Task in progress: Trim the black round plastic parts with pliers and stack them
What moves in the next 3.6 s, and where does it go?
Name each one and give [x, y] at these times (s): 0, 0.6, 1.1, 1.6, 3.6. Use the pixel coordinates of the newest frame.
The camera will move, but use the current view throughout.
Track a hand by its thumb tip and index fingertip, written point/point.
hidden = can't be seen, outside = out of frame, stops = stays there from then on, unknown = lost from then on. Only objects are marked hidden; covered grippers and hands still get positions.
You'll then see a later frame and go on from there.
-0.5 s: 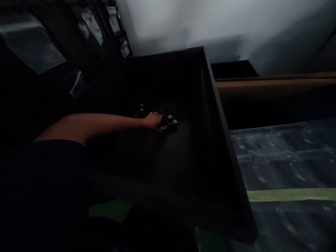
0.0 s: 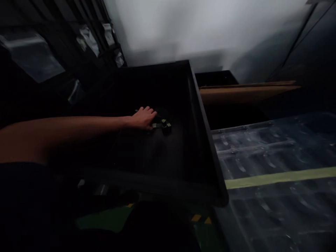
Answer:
black plastic part: [150, 123] [218, 111] [251, 137] [259, 170] [283, 207]
left hand: [153, 128]/[155, 117] [208, 129]/[225, 94] [279, 175]/[262, 120] [275, 237]/[273, 191] [144, 136]/[155, 123]

